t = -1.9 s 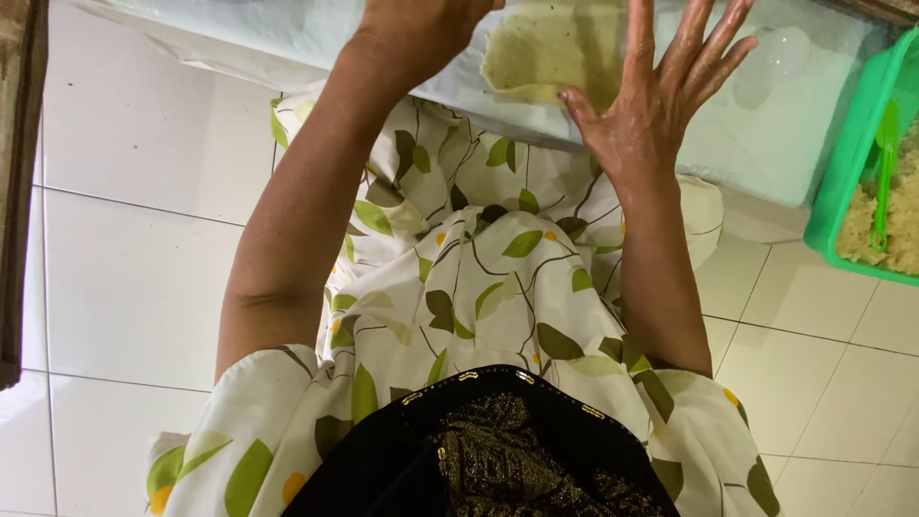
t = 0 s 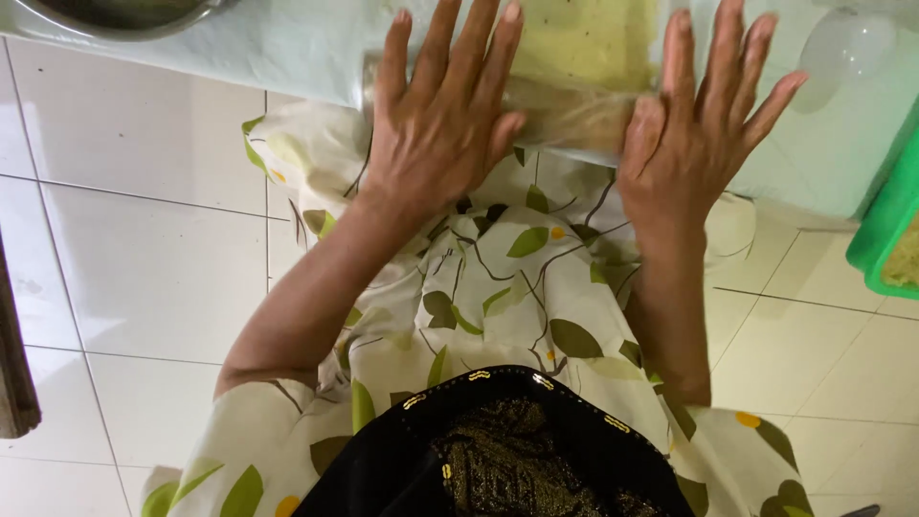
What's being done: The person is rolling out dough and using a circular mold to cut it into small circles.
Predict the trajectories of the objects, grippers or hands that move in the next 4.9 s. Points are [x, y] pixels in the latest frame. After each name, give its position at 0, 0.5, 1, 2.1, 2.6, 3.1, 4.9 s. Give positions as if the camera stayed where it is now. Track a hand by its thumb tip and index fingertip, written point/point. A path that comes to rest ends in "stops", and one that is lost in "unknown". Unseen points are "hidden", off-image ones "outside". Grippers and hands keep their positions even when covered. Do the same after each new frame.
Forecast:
plastic-wrapped wooden rolling pin: [543, 112] [546, 80] [550, 45] hidden [557, 46] [548, 50] hidden

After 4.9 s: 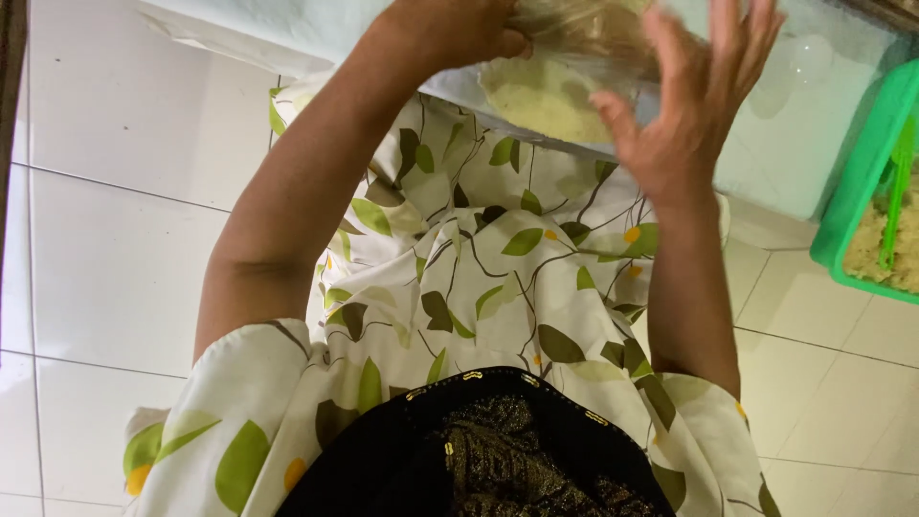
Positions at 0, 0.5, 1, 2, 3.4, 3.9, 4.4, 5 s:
plastic-wrapped wooden rolling pin: hidden hidden hidden [555, 70] [566, 77] [574, 42] [580, 58] [559, 113]
flat sheet of yellow dough: [553, 89] [551, 58] [559, 59] [594, 16] stops
right hand: [586, 95]/[647, 19] [557, 106]/[574, 113] [601, 82]/[587, 65] [669, 27]/outside [631, 130]/[664, 46] [690, 8]/outside [682, 40]/outside [633, 147]/[690, 85]

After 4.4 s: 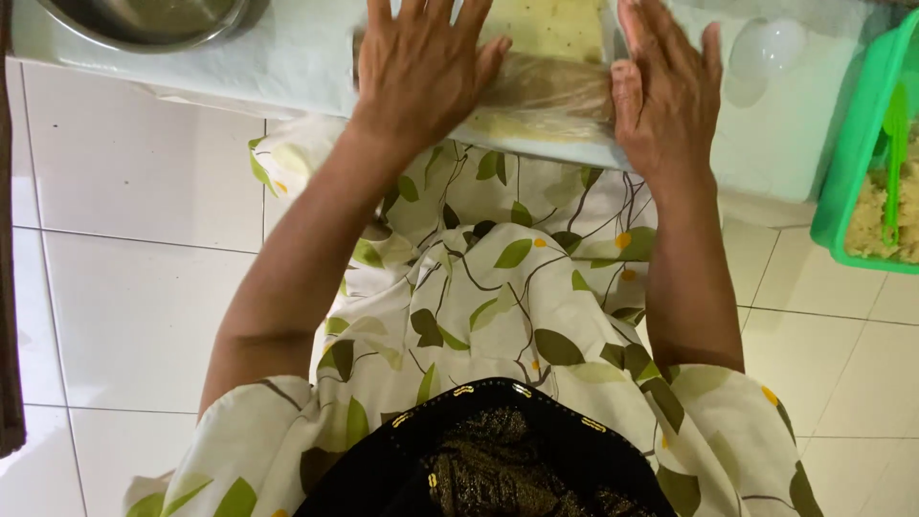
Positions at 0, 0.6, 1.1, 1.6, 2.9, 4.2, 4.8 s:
plastic-wrapped wooden rolling pin: [528, 83] [515, 138] [542, 27] [514, 70] [518, 46] [523, 54] [501, 159]
left hand: [506, 32]/outside [493, 152]/[475, 70] unknown
right hand: [624, 56]/[620, 3] [590, 164]/[640, 97] outside [575, 97]/[608, 15] [598, 7]/outside [579, 94]/[614, 6] [550, 186]/[582, 133]

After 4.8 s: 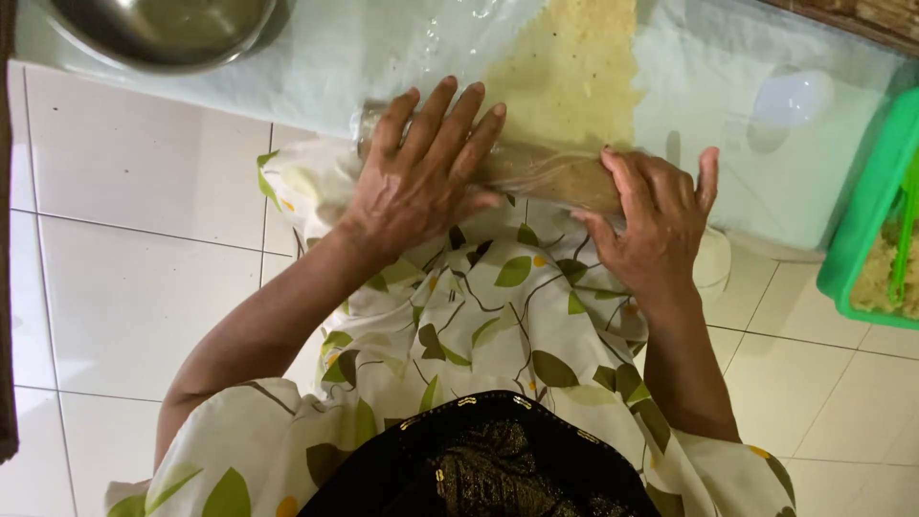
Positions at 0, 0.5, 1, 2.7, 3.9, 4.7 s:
plastic-wrapped wooden rolling pin: [524, 168] [553, 86] [538, 79] [579, 71] hidden [562, 15]
left hand: [494, 188]/[495, 101] [537, 22]/outside unknown
right hand: [573, 199]/[609, 146] [649, 42]/outside [613, 85]/[645, 6] [631, 132]/[678, 58] unknown

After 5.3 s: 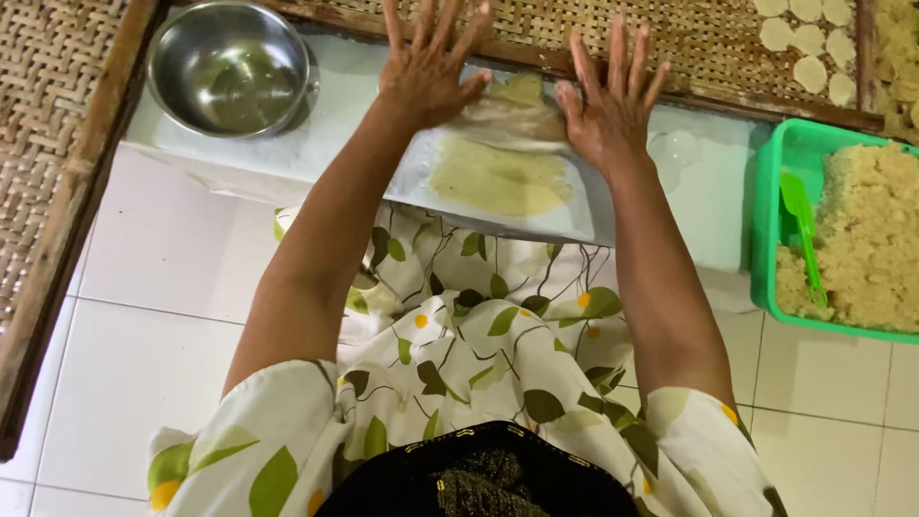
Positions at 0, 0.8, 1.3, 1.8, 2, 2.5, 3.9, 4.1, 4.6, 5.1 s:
plastic-wrapped wooden rolling pin: [510, 122] [483, 199] [481, 175] [494, 179] [480, 184] [568, 193] [685, 251] stops
small translucent round mold: [675, 149] [675, 149] [675, 149] [675, 149] [675, 149] [675, 149] [622, 192] [505, 173] [462, 167] [470, 165]
left hand: [492, 74]/[484, 10] [428, 198]/[453, 150] [455, 158]/[440, 93] [466, 158]/[452, 98] [439, 190]/[436, 128] [478, 183]/[502, 120] [394, 156]/[414, 132] [395, 157]/[414, 129] [405, 160]/[418, 133] [406, 163]/[421, 134]
right hand: [563, 88]/[576, 38] [543, 222]/[547, 170] [532, 161]/[548, 103] [537, 169]/[552, 110] [522, 192]/[530, 146] [595, 240]/[613, 183] [626, 205]/[626, 166] [527, 188]/[512, 150] [493, 180]/[468, 142] [505, 176]/[475, 137]

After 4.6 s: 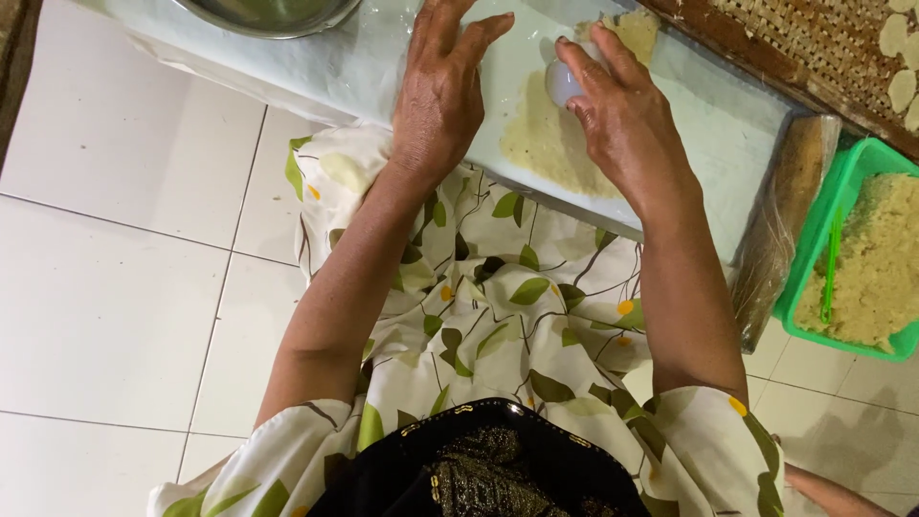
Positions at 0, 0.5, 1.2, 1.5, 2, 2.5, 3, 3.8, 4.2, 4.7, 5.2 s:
small translucent round mold: [570, 82] [575, 81] [585, 86] [664, 98] [624, 104] [628, 104] [633, 101] [696, 95] [572, 130] [557, 134] [557, 137]
left hand: [476, 58]/[505, 22] [477, 62]/[510, 24] [468, 64]/[506, 28] [465, 69]/[503, 32] [474, 64]/[506, 31] [479, 64]/[510, 37] [480, 60]/[513, 37] [466, 65]/[507, 37] [452, 69]/[494, 22] [459, 71]/[501, 23] [457, 76]/[499, 30]
right hand: [573, 106]/[562, 49] [585, 103]/[568, 44] [589, 96]/[574, 42] [658, 109]/[663, 56] [619, 124]/[615, 66] [622, 124]/[615, 69] [623, 121]/[617, 65] [683, 116]/[694, 57] [574, 151]/[559, 94] [559, 154]/[543, 100] [560, 156]/[542, 102]

